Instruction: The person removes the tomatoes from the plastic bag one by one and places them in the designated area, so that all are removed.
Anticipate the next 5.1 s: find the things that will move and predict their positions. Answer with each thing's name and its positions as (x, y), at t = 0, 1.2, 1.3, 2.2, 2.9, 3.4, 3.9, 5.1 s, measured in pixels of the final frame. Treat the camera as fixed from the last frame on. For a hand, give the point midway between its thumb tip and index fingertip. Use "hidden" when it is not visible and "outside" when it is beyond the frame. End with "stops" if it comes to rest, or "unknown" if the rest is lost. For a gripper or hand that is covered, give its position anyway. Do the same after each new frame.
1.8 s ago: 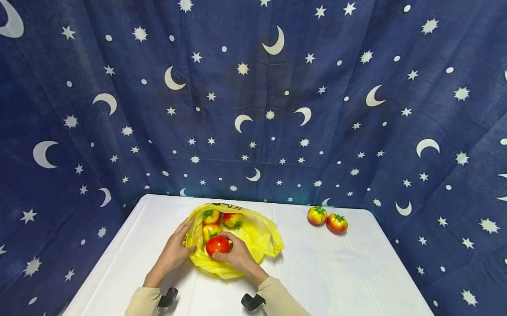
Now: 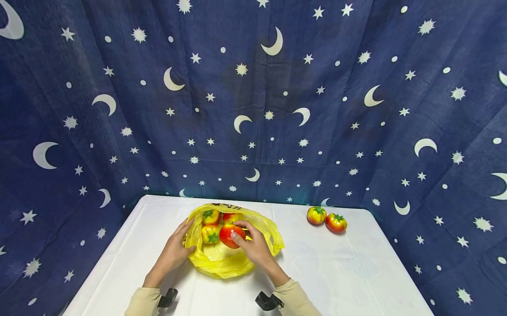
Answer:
red and yellow tomato: (232, 236) (257, 228) (261, 227) (287, 221) (295, 223) (299, 224) (297, 222) (293, 221)
right hand: (234, 231) (260, 225) (263, 225) (290, 220) (297, 223) (302, 224) (298, 221) (296, 220)

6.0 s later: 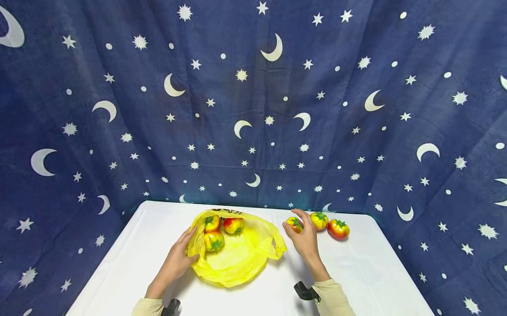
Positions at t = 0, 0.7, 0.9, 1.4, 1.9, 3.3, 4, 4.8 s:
right hand: (289, 218) (268, 223) (256, 227) (232, 236) (220, 237) (209, 244) (212, 243) (216, 237)

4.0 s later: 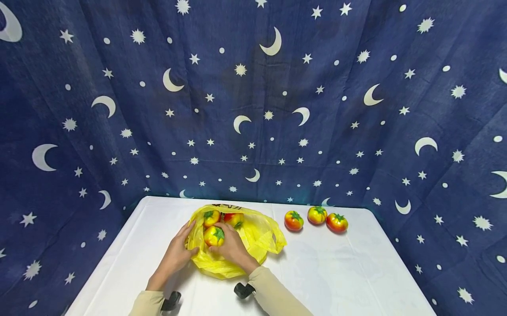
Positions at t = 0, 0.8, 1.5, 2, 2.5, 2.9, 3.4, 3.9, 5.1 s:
yellow-topped tomato: (215, 236) (221, 232) (237, 229) (252, 230) (270, 230) (284, 230) (297, 231) (311, 229) (315, 231)
right hand: (212, 238) (217, 232) (234, 229) (250, 229) (268, 229) (282, 229) (297, 230) (310, 228) (317, 230)

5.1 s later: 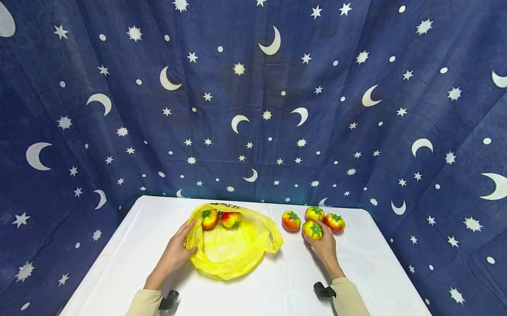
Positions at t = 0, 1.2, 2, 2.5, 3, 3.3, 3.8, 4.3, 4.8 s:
right hand: (314, 230) (306, 225) (272, 225) (254, 226) (241, 224) (235, 222) (232, 219) stops

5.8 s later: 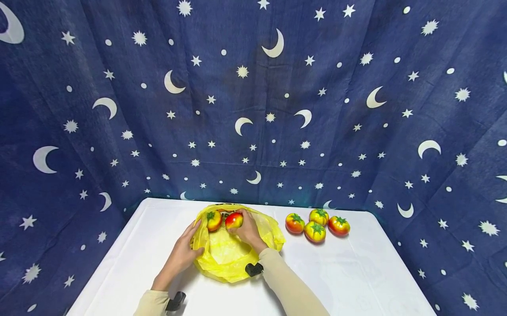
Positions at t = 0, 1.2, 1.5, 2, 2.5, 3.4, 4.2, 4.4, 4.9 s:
red and yellow tomato: (234, 221) (232, 226) (233, 229) (239, 233) (252, 233) (271, 231) (290, 235) (297, 235) (315, 240)
right hand: (234, 222) (228, 225) (231, 227) (236, 230) (250, 230) (269, 229) (288, 232) (295, 232) (315, 237)

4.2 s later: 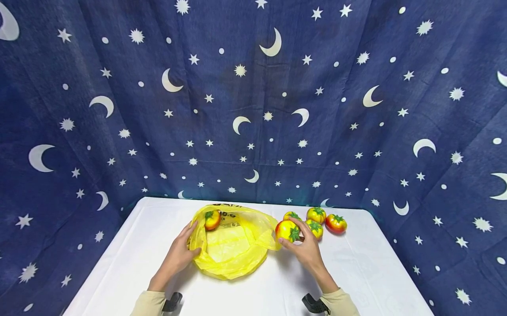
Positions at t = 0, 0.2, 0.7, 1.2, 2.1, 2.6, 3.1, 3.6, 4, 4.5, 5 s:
red and yellow tomato: (288, 233) (295, 233) (312, 237) (327, 242) (334, 244) stops
right hand: (286, 229) (293, 230) (312, 234) (327, 240) (336, 240) (337, 240) (338, 230) (322, 223) (298, 224) (266, 228) (240, 225)

